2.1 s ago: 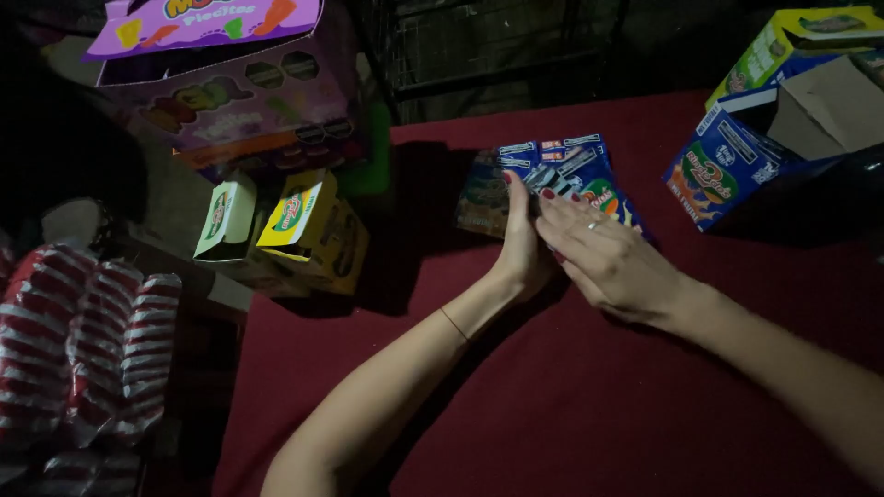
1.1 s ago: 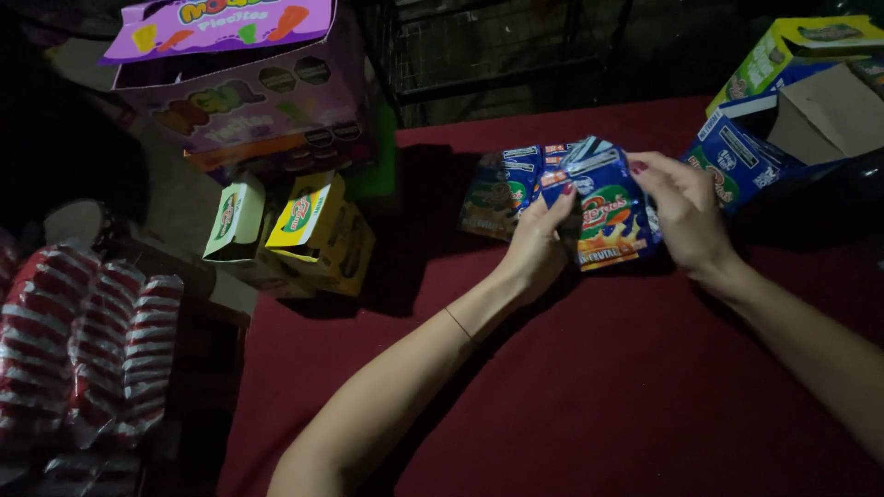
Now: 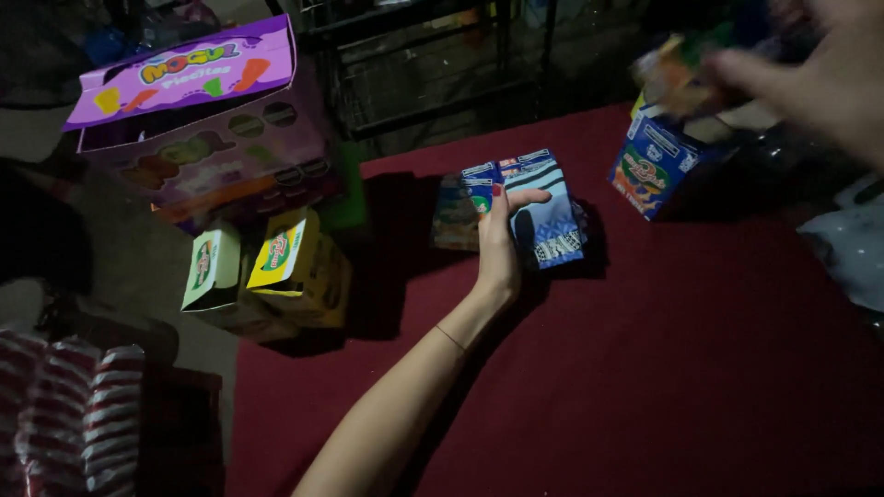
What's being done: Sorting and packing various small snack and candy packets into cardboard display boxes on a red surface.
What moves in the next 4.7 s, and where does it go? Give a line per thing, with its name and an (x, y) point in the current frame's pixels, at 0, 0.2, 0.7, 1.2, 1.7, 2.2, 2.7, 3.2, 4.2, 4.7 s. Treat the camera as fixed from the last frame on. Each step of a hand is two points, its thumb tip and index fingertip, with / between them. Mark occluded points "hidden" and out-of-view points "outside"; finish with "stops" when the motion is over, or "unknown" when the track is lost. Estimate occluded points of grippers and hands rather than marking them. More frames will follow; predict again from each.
blue striped patterned cloth: (548, 214) (550, 211) (551, 211) (541, 192) (559, 155) (540, 187) (550, 194) (549, 192) (547, 177) (516, 200)
blue drink mix packet: (698, 66) (729, 76) hidden hidden hidden hidden hidden hidden hidden hidden
blue drink mix packet: (536, 219) (536, 219) (536, 219) (536, 219) (536, 219) (536, 219) (536, 219) (536, 219) (498, 188) (498, 188)
left hand: (495, 189)/(544, 201) (496, 186)/(548, 202) (514, 190)/(549, 195) (533, 206)/(522, 186) (524, 203)/(513, 184) (513, 199)/(510, 183) (522, 201)/(511, 184) (520, 200)/(505, 182) (496, 189)/(509, 205) (471, 196)/(497, 190)
right hand: (722, 68)/(753, 23) (732, 83)/(755, 53) (639, 149)/(662, 144) (558, 205)/(572, 185) (587, 182)/(568, 176) (549, 252)/(554, 212) (559, 249)/(567, 232) (559, 231)/(572, 231) (568, 201)/(558, 150) (539, 252)/(504, 239)

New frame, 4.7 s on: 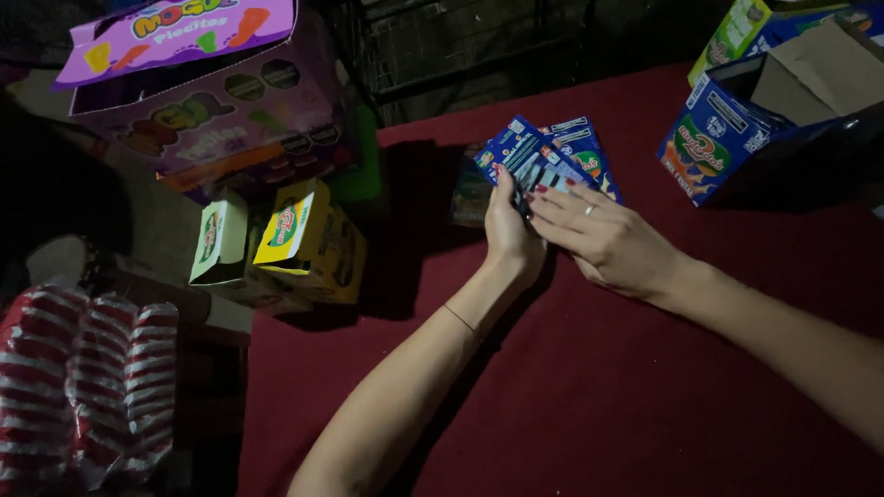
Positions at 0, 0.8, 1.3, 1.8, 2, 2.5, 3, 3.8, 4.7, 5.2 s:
blue striped patterned cloth: (547, 177) (571, 163) (547, 193) (550, 177) (548, 188) (552, 162) (567, 146) (568, 148) (582, 137) (569, 142)
blue drink mix packet: (528, 163) (528, 172) (530, 164) (531, 162) (536, 160) (543, 157) (552, 168) (565, 187) (585, 205) (567, 194)
left hand: (497, 170)/(526, 164) (485, 173)/(521, 159) (485, 169)/(528, 162) (495, 171)/(533, 162) (498, 169)/(544, 169) (509, 167)/(557, 162) (507, 158)/(557, 145) (511, 161)/(560, 147) (546, 165)/(587, 164) (528, 164)/(552, 153)
right hand: (569, 236)/(531, 220) (595, 202)/(562, 184) (566, 236)/(533, 219) (574, 229)/(541, 202) (571, 239)/(534, 213) (577, 227)/(544, 192) (588, 206)/(561, 172) (589, 202)/(560, 162) (608, 182)/(575, 141) (616, 177)/(583, 140)

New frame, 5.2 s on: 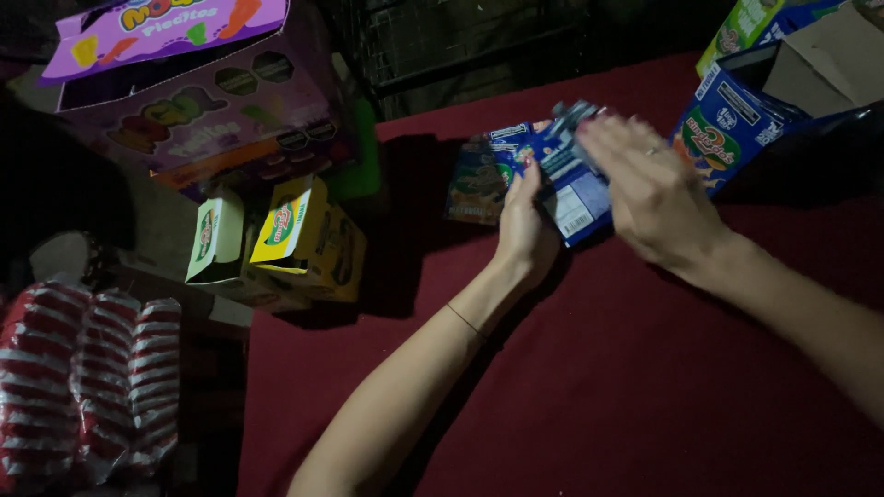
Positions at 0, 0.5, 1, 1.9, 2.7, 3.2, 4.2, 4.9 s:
blue striped patterned cloth: (572, 135) (547, 180) (649, 157) (556, 193) (575, 157) (552, 193) (556, 149) (563, 144)
blue drink mix packet: (569, 191) (540, 169) (564, 147) (532, 154) (530, 161) (529, 155) (544, 149) (556, 153)
left hand: (530, 159)/(554, 146) (486, 153)/(533, 139) (550, 164)/(569, 152) (501, 161)/(537, 153) (507, 165)/(529, 155) (508, 162)/(528, 163) (509, 155)/(559, 145) (509, 156)/(567, 144)
right hand: (620, 172)/(586, 133) (583, 209)/(555, 191) (613, 152)/(605, 150) (572, 246)/(545, 228) (594, 200)/(570, 169) (575, 236)/(543, 212) (584, 209)/(555, 174) (588, 206)/(557, 167)

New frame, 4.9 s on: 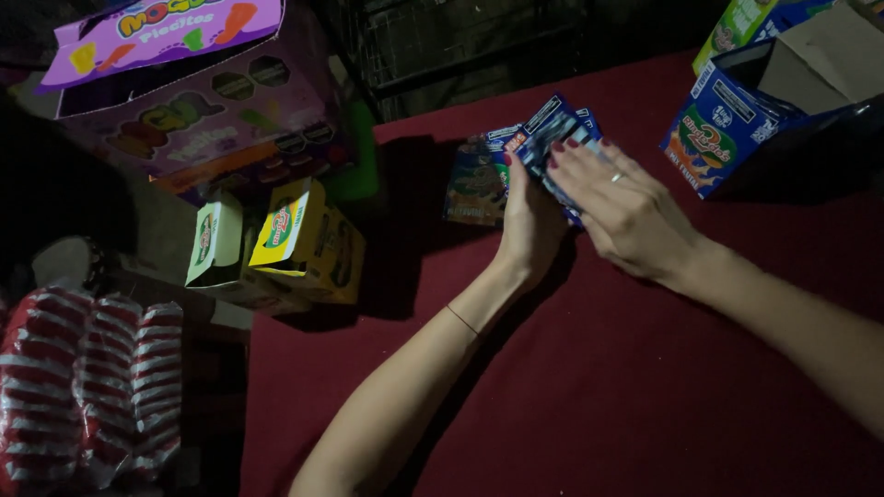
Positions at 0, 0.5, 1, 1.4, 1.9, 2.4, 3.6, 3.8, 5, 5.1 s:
blue striped patterned cloth: (561, 144) (549, 159) (567, 137) (580, 131) (639, 160) (639, 220) (605, 192) (607, 191) (585, 159) (602, 153)
blue drink mix packet: (554, 152) (561, 170) (583, 202) (594, 200) (597, 183) (626, 148) (799, 64) (779, 57) (757, 88) hidden
left hand: (506, 156)/(565, 143) (504, 157)/(587, 162) (524, 159)/(589, 151) (577, 174)/(585, 171) (559, 166)/(580, 165) (600, 192)/(605, 180) (531, 158)/(596, 169) (530, 156)/(597, 167) (573, 176)/(565, 159) (564, 172)/(551, 148)
right hand: (586, 205)/(555, 167) (568, 227)/(541, 192) (581, 203)/(549, 155) (614, 158)/(598, 115) (643, 130)/(617, 125) (653, 110)/(650, 99) (810, 50)/(821, 40) (776, 67)/(793, 51) (597, 172)/(604, 127) (611, 156)/(632, 115)

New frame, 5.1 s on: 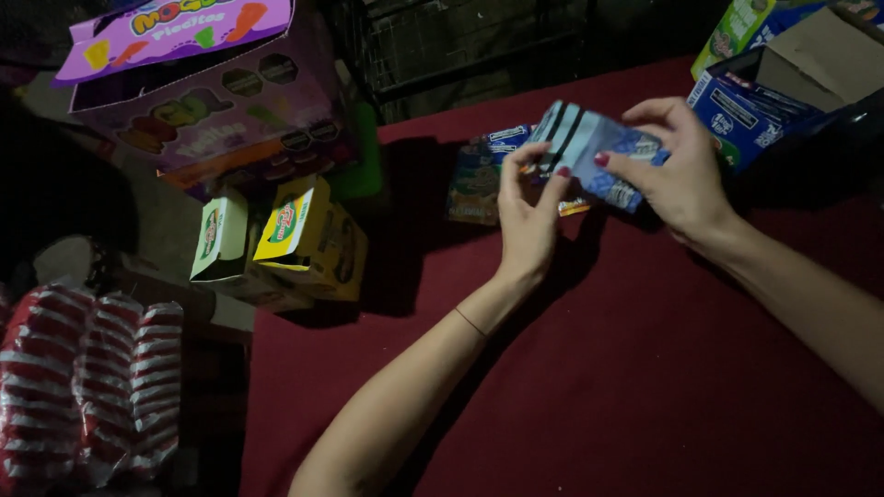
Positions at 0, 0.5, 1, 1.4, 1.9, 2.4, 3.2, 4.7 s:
blue striped patterned cloth: (601, 155) (573, 157) (579, 150) (612, 88) (611, 123) (554, 177) (551, 180) (552, 187)
blue drink mix packet: (572, 196) (572, 196) (572, 196) (576, 158) (534, 153) stops
left hand: (563, 173)/(551, 149) (536, 166)/(537, 145) (538, 167)/(537, 145) (555, 165)/(562, 159) (509, 159)/(526, 144) (504, 163)/(522, 144) (487, 167)/(523, 149) (494, 165)/(524, 152)
right hand: (609, 157)/(630, 117) (600, 191)/(579, 172) (588, 209)/(585, 174) (636, 136)/(630, 113) (608, 148)/(601, 139) (588, 212)/(552, 193) (593, 207)/(549, 201) (585, 219)/(543, 199)

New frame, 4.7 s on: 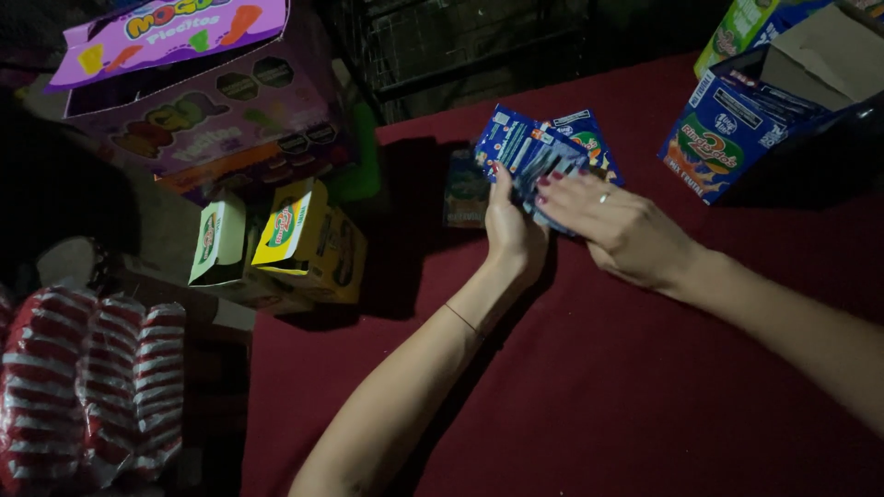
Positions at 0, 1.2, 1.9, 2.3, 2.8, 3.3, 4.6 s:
blue striped patterned cloth: (552, 188) (543, 167) (558, 154) (554, 151) (565, 140) (579, 135) (622, 142)
blue drink mix packet: (530, 155) (546, 151) (559, 155) (563, 176) (585, 202) (579, 195) (537, 161)
left hand: (493, 165)/(524, 152) (500, 157)/(567, 154) (505, 159)/(575, 151) (507, 158)/(571, 146) (522, 162)/(580, 152) (539, 164)/(562, 156) (519, 161)/(542, 156)
right hand: (585, 219)/(543, 199) (581, 225)/(547, 192) (586, 210)/(549, 174) (583, 207)/(551, 175) (592, 197)/(555, 157) (618, 176)/(592, 129) (623, 145)/(615, 131)

